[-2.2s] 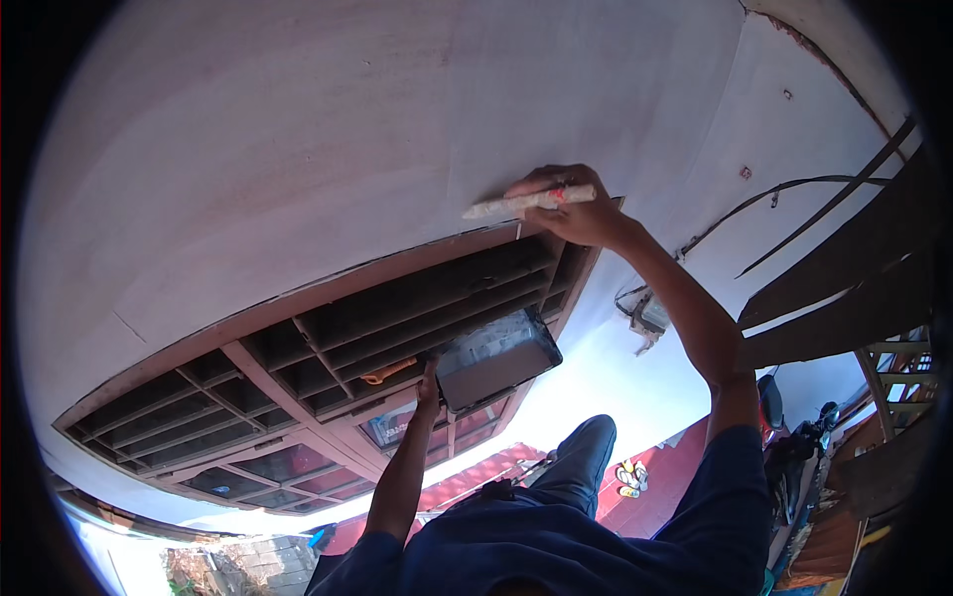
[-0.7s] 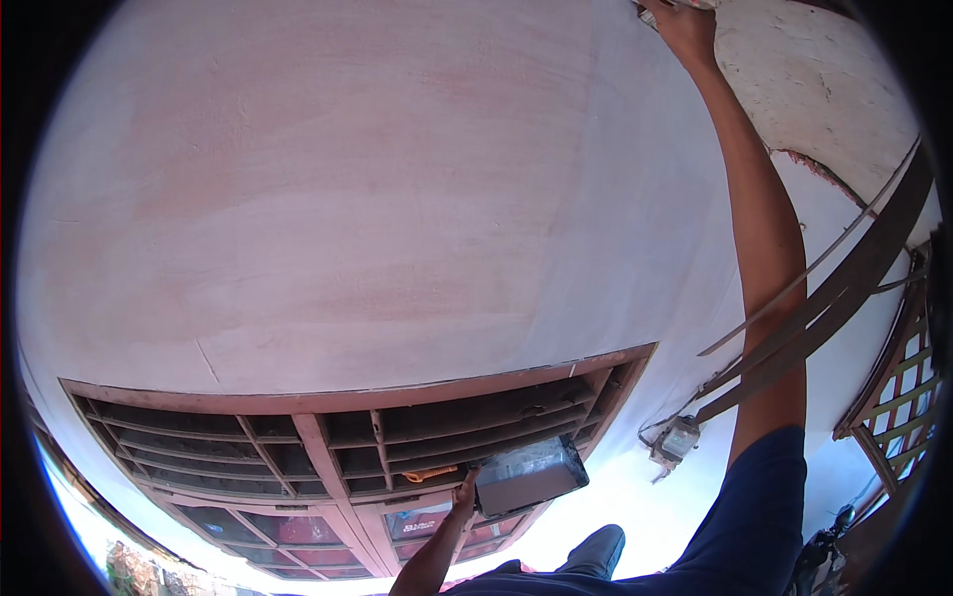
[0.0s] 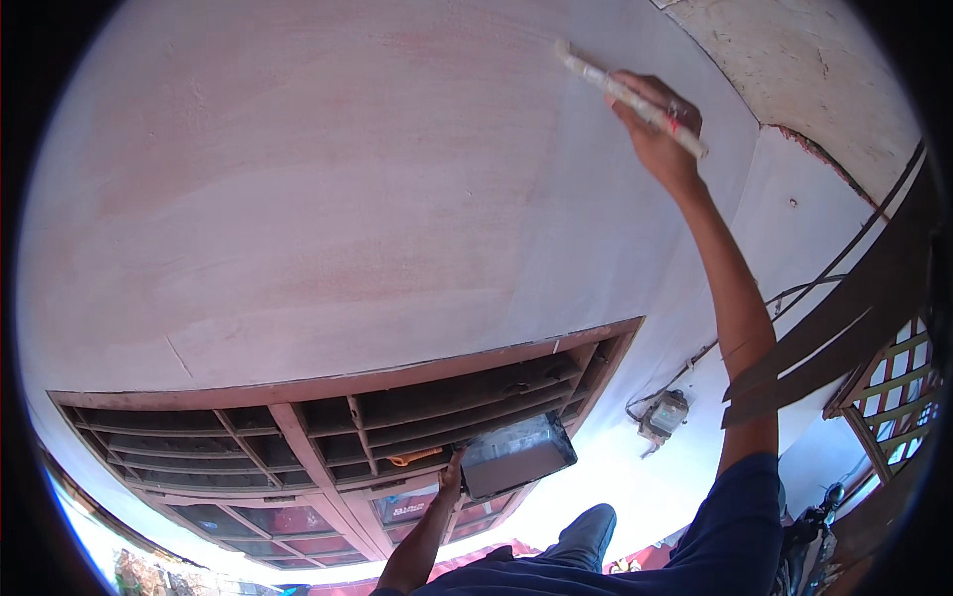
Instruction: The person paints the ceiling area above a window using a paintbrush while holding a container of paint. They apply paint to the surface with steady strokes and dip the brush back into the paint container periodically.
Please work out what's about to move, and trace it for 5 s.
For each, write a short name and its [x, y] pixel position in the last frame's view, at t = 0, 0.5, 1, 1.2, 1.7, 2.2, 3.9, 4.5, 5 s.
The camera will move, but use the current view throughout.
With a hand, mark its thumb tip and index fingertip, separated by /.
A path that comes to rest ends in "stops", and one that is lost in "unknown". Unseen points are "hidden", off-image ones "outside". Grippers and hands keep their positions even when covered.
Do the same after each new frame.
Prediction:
wide paintbrush with pale wooden handle: [628, 97] [550, 290] [539, 359] [549, 431] [521, 453] [517, 451] [570, 262] [539, 389] [536, 341]
right hand: [612, 97]/[615, 75] [542, 304]/[532, 285] [536, 358]/[525, 342] [537, 438]/[540, 423] [512, 469]/[517, 453] [511, 466]/[515, 451] [543, 267]/[548, 247] [524, 387]/[529, 373] [514, 345]/[517, 330]

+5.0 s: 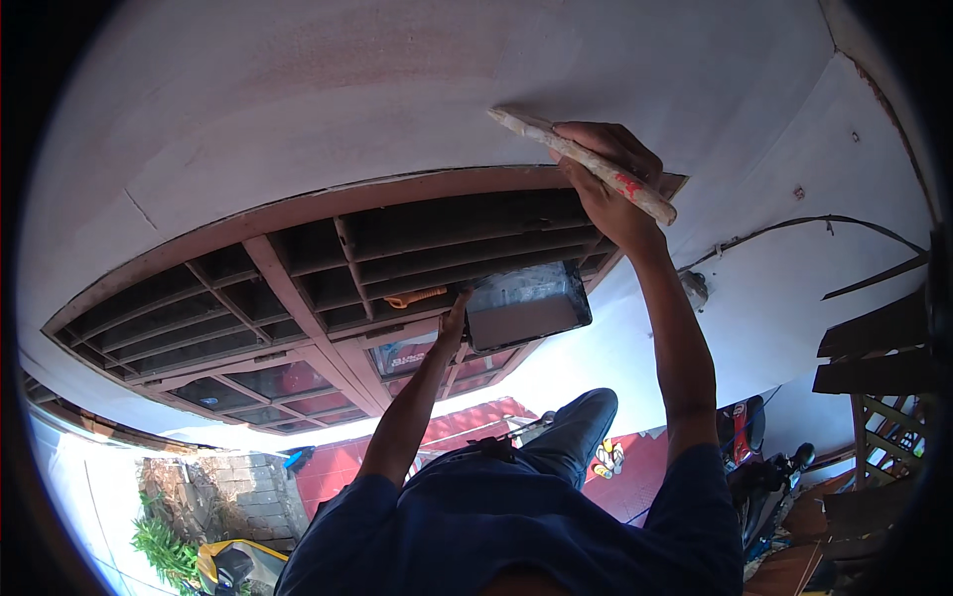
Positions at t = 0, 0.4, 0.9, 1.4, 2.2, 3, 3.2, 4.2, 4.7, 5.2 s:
wide paintbrush with pale wooden handle: [581, 156] [577, 143] [627, 82] outside outside [584, 216] [654, 137] hidden hidden hidden
right hand: [551, 159]/[558, 138] [553, 143]/[555, 123] [580, 84]/[592, 66] outside outside [576, 214]/[579, 196] [633, 135]/[636, 117] unknown

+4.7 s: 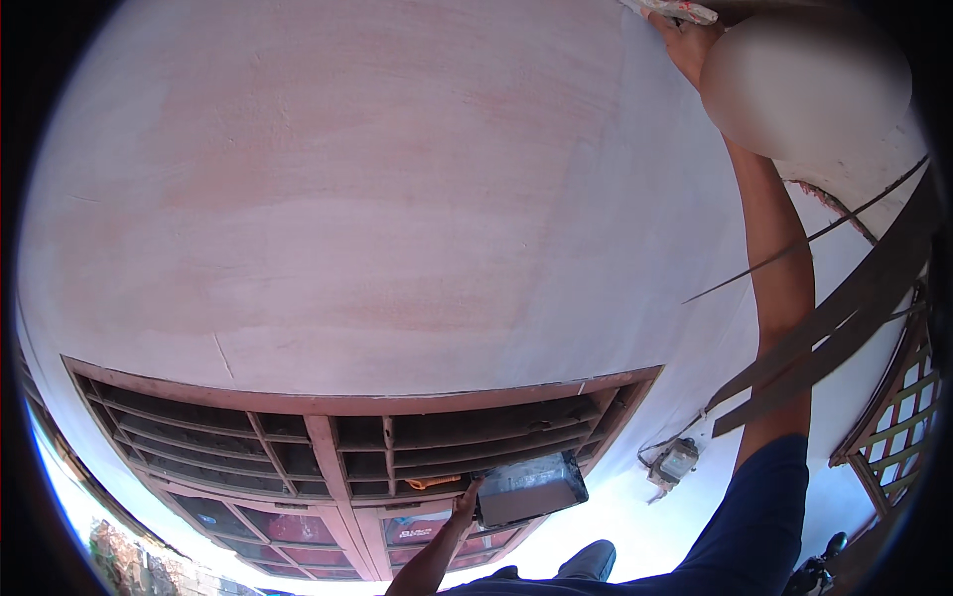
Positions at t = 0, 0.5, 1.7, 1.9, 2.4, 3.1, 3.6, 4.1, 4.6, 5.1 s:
wide paintbrush with pale wooden handle: [667, 9] [679, 26] [602, 313] [609, 348] [643, 302] [724, 104] [618, 358] [729, 193] [660, 335] [583, 408]
right hand: [655, 11]/outside [657, 33]/[663, 22] [603, 303]/[599, 286] [601, 340]/[599, 322] [633, 296]/[634, 279] [704, 101]/[712, 90] [620, 355]/[620, 338] [712, 199]/[718, 189] [646, 334]/[654, 320] [580, 403]/[581, 385]

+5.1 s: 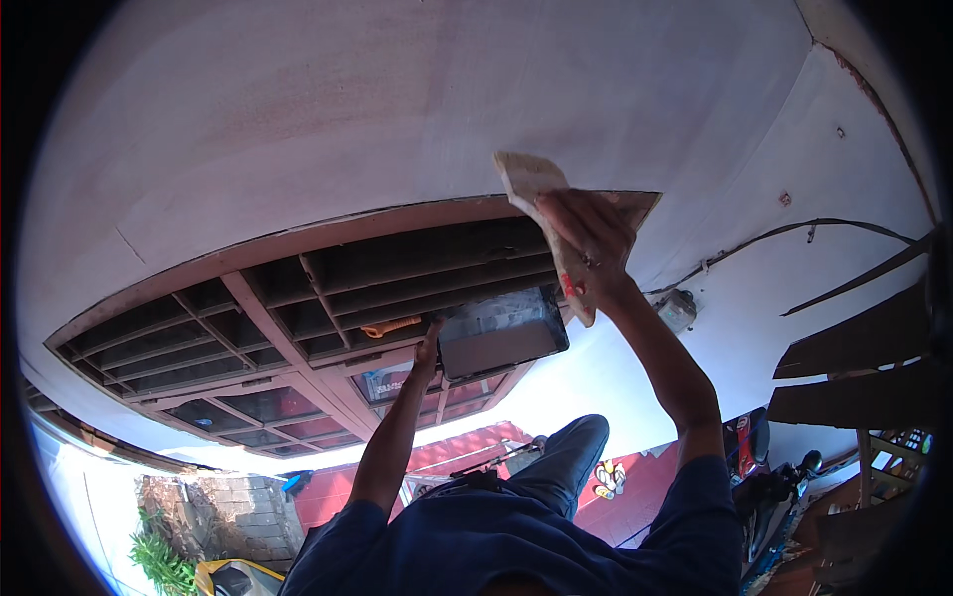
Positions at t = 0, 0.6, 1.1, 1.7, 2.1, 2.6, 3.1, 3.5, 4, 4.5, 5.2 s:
wide paintbrush with pale wooden handle: [549, 229] [509, 207] [622, 257] [544, 238] [459, 256] [618, 263] [615, 260] [616, 241] [553, 241] [400, 291] [604, 222]
left hand: [439, 320]/[444, 320] [446, 316]/[457, 330] [438, 326]/[452, 336] [432, 332]/[449, 341] [433, 332]/[450, 342] [436, 331]/[447, 338] [431, 329]/[448, 343] [430, 330]/[447, 348] [432, 329]/[448, 349] [420, 327]/[431, 327] [434, 331]/[445, 338]
right hand: [547, 223]/[545, 197] [493, 207]/[495, 178] [594, 236]/[611, 226] [530, 216]/[544, 197] [454, 254]/[450, 233] [620, 257]/[625, 249] [627, 256]/[631, 246] [626, 230]/[635, 225] [556, 233]/[571, 224] [404, 277]/[421, 253] [593, 211]/[612, 199]

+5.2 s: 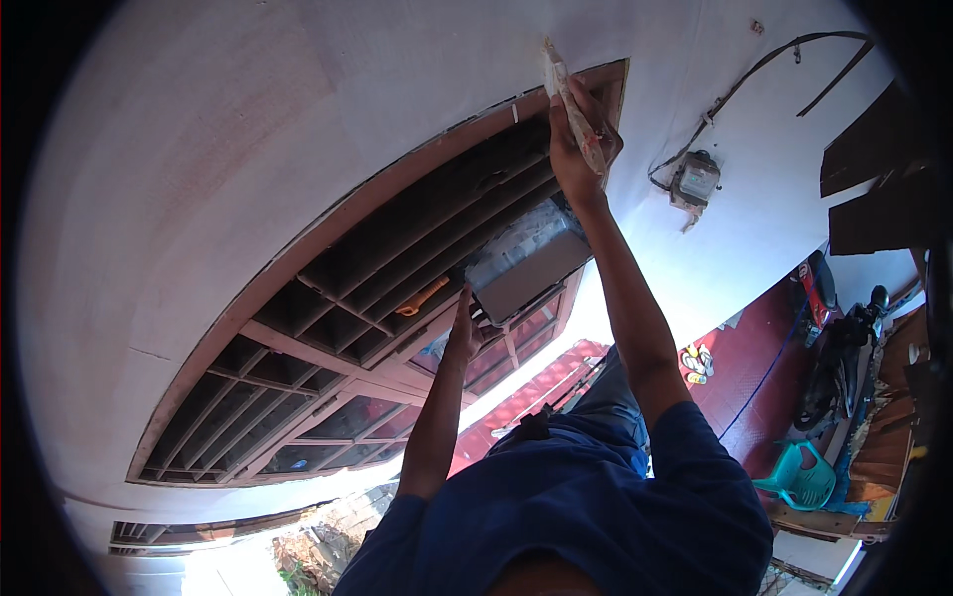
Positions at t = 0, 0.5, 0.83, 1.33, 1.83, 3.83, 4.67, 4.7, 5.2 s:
wide paintbrush with pale wooden handle: [572, 107] [355, 325] [492, 233] [586, 58] [593, 152] [540, 21] [461, 122] [459, 121] [423, 135]
right hand: [556, 101]/[568, 81] [350, 338]/[334, 309] [477, 240]/[481, 209] [576, 60]/[569, 37] [589, 154]/[579, 132] [528, 43]/[503, 26] [462, 137]/[436, 129] [461, 128]/[436, 119] [428, 140]/[401, 129]

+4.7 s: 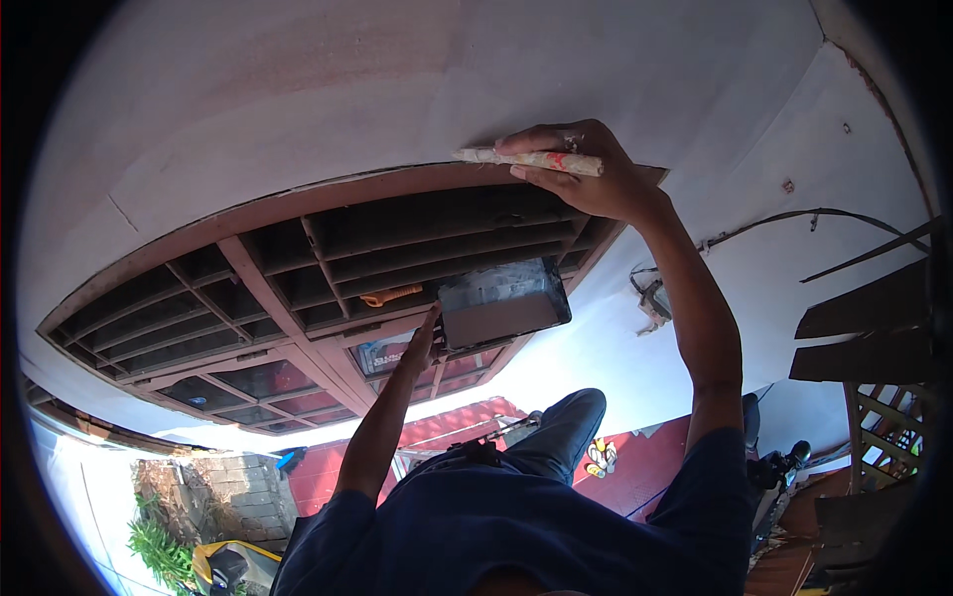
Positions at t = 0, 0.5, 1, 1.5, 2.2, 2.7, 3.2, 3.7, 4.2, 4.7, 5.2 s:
wide paintbrush with pale wooden handle: [527, 159] [496, 155] [609, 24] [655, 83] [647, 128] [627, 155] [692, 2] [507, 170] [553, 334] [714, 136] hidden
right hand: [525, 166]/[510, 147] [497, 161]/[481, 139] [579, 20]/outside [634, 84]/[638, 56] [630, 133]/[635, 106] [620, 161]/[624, 136] outside [506, 178]/[492, 148] [561, 329]/[554, 309] [693, 130]/[700, 106] unknown

